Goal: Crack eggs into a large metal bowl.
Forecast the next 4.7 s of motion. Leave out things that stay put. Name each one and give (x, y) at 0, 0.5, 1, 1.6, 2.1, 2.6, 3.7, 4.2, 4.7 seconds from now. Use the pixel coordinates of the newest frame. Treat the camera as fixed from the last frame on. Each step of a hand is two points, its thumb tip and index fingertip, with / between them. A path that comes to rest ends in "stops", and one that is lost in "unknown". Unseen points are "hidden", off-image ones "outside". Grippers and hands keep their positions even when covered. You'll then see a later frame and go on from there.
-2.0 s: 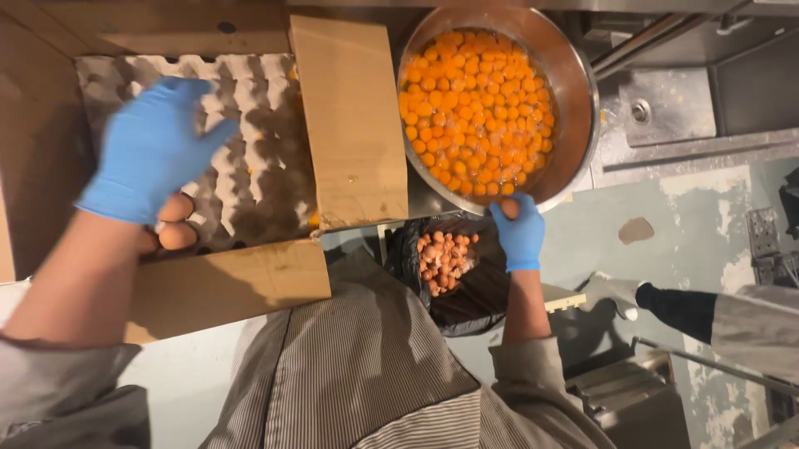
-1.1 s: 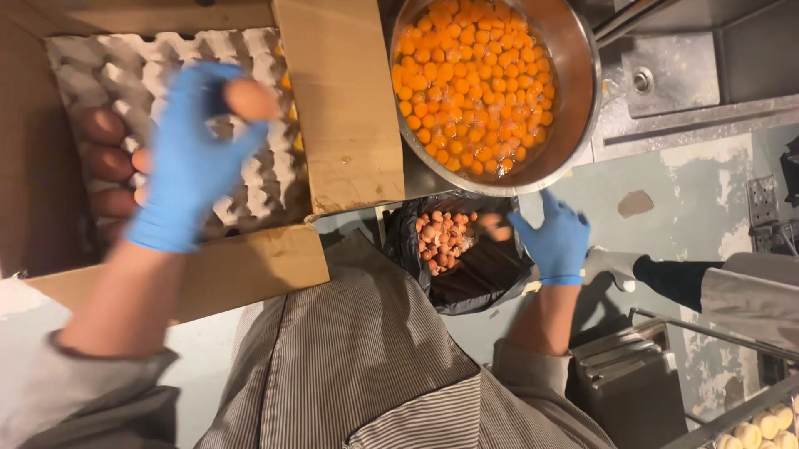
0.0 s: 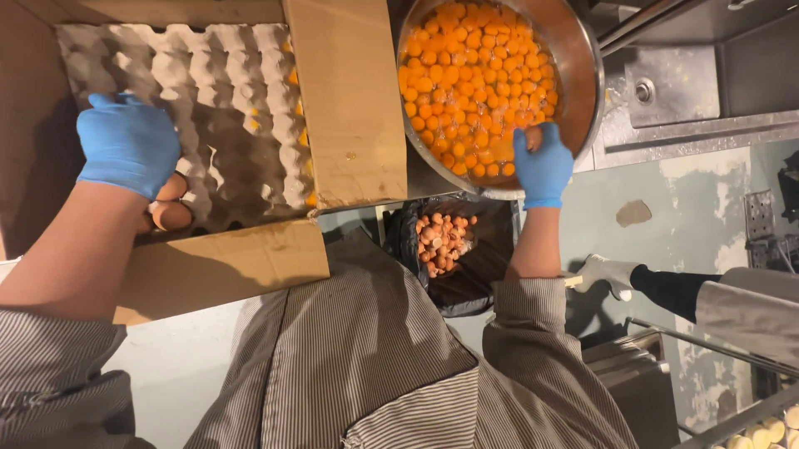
brown egg: (533, 138) (486, 259) hidden hidden hidden hidden hidden hidden hidden
brown egg: (127, 95) (129, 87) (476, 180) (520, 152) (576, 175) hidden hidden hidden hidden
brown egg: (157, 158) (157, 158) (157, 158) (184, 152) (156, 127) (462, 219) (569, 173) hidden hidden
brown egg: (122, 161) (122, 161) (122, 161) (122, 161) (122, 161) (122, 161) (91, 102) (457, 183) (521, 177)
left hand: (157, 142)/(142, 134) (132, 95)/(109, 86) (436, 198)/(433, 139) (197, 164)/(165, 149) (168, 145)/(151, 131) (463, 239)/(470, 182) (117, 117)/(77, 100) (452, 200)/(442, 161) (189, 191)/(156, 192)
right hand: (520, 134)/(540, 133) (517, 243)/(546, 230) (474, 176)/(497, 150) (507, 149)/(526, 138) (556, 168)/(577, 160) (443, 219)/(458, 175) (553, 161)/(566, 163) (446, 182)/(465, 154) (504, 173)/(525, 169)

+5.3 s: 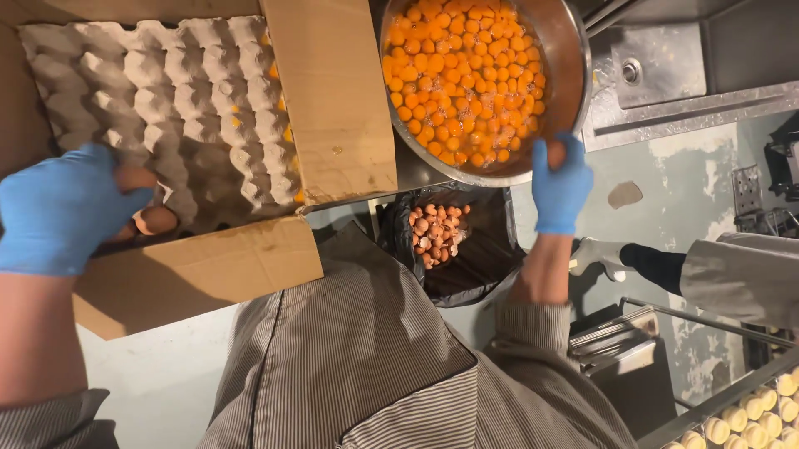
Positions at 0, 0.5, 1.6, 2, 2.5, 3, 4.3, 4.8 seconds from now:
brown egg: (135, 178) (424, 176) (517, 142) (561, 134) hidden hidden hidden hidden
brown egg: (98, 193) (98, 193) (123, 202) (81, 168) (428, 162) (500, 153) hidden hidden
brown egg: (156, 221) (156, 221) (156, 221) (156, 221) (156, 221) (149, 219) (482, 151) (518, 144)
left hand: (140, 183)/(92, 181) (431, 195)/(418, 152) (127, 189)/(85, 193) (113, 182)/(73, 166) (439, 182)/(424, 126) (172, 201)/(147, 193) (374, 171)/(354, 118) (129, 226)/(78, 227)
right hand: (537, 143)/(558, 136) (428, 186)/(457, 138) (497, 141)/(520, 138) (546, 120)/(558, 124) (434, 178)/(465, 131) (485, 154)/(503, 143) (460, 151)/(479, 132) (502, 136)/(520, 131)

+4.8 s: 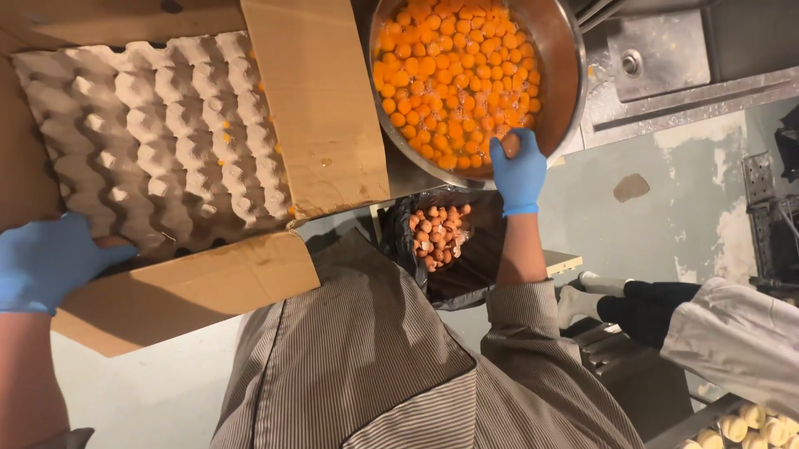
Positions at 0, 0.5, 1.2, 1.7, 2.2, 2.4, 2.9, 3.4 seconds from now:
brown egg: (511, 146) (558, 147) hidden hidden hidden hidden hidden hidden
brown egg: (110, 244) (96, 223) (486, 164) (551, 177) hidden hidden hidden hidden
left hand: (130, 245)/(81, 248) (118, 242)/(90, 224) (294, 167)/(263, 104) (199, 229)/(219, 164) (195, 230)/(210, 170) (194, 230)/(210, 168) (193, 230)/(207, 171) (177, 227)/(211, 173)
right hand: (496, 138)/(513, 133) (534, 142)/(563, 133) (472, 158)/(485, 150) (533, 166)/(540, 166) (478, 142)/(478, 130) (464, 142)/(458, 127) (464, 153)/(462, 145) (511, 133)/(514, 124)

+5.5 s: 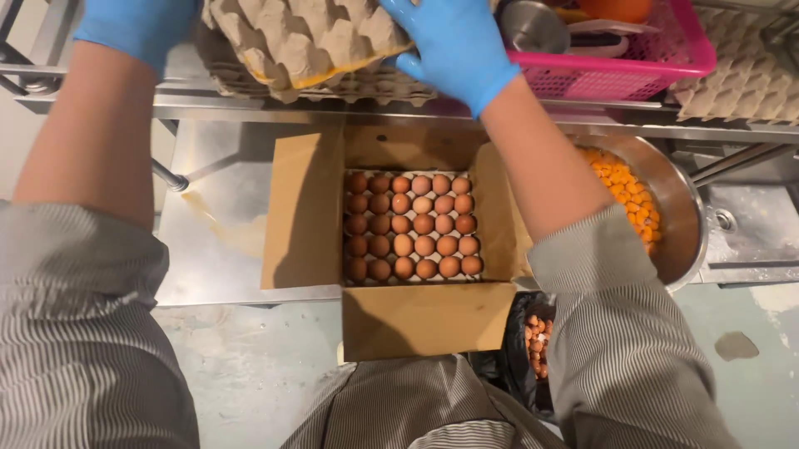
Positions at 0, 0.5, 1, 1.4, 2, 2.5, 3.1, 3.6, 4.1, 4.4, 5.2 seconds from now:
brown egg: (471, 264) (471, 264) (471, 264) (489, 221) (511, 171) (622, 212) (660, 214) (667, 208) (664, 289) hidden hidden
brown egg: (468, 244) (468, 244) (468, 244) (468, 244) hidden hidden hidden hidden (733, 147) (707, 190) (690, 192)
brown egg: (466, 224) (466, 224) (466, 224) (466, 224) (466, 224) (466, 224) (466, 224) (466, 224) (466, 224) (466, 224) (490, 188)

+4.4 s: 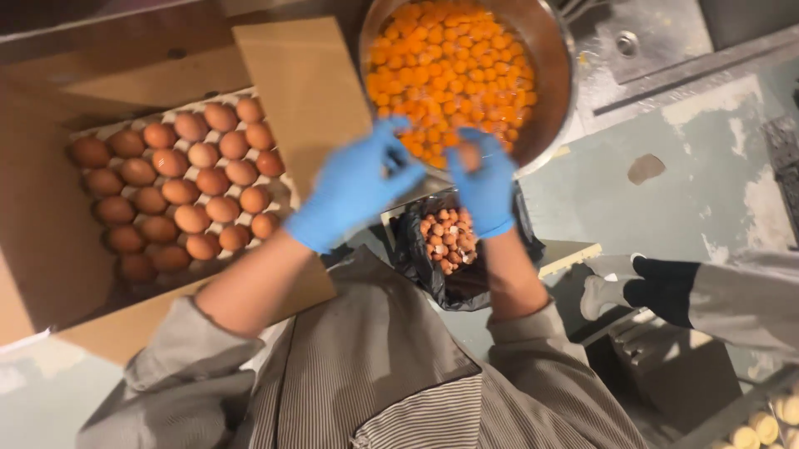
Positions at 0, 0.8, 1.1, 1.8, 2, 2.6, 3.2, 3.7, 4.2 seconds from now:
brown egg: (467, 156) (503, 122) (563, 162) hidden hidden hidden hidden hidden hidden
brown egg: (270, 163) (281, 164) (220, 123) (504, 172) (511, 155) (558, 149) hidden hidden hidden
brown egg: (260, 135) (260, 135) (260, 135) (260, 135) (260, 135) (253, 121) (465, 155) (498, 142) (524, 124)
left hand: (416, 174)/(402, 133) (280, 178)/(272, 159) (236, 144)/(220, 113) (277, 94)/(258, 64) (219, 105)/(213, 95) (244, 133)/(230, 113) (444, 174)/(432, 121) (247, 111)/(243, 100) (242, 123)/(243, 101)
right hand: (449, 161)/(463, 139) (490, 121)/(512, 114) (537, 162)/(562, 152) (491, 168)/(507, 159) (494, 161)/(510, 149) (532, 146)/(555, 141) (452, 155)/(464, 127) (479, 144)/(501, 126) (499, 125)/(527, 116)

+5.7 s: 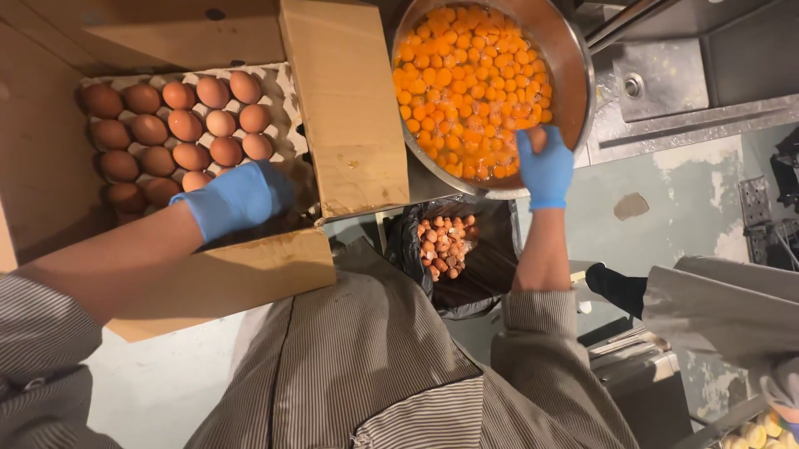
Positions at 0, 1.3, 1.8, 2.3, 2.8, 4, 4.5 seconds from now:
brown egg: hidden (517, 171) (548, 164) hidden hidden hidden hidden
brown egg: (270, 176) (270, 176) (280, 151) (292, 122) (503, 183) (499, 241) hidden
brown egg: (257, 146) (257, 146) (257, 146) hidden hidden (277, 106) (478, 182)
left hand: (275, 199)/(276, 198) (271, 159)/(256, 147) (273, 177)/(271, 169) (307, 145)/(286, 114) (365, 141)/(346, 105) (289, 124)/(281, 95) (433, 193)/(429, 140)
right hand: (518, 138)/(537, 137) (501, 167)/(522, 159) (532, 156)/(553, 153) (501, 204)/(528, 180) (489, 175)/(504, 162) (515, 217)/(547, 194) (455, 189)/(483, 159)

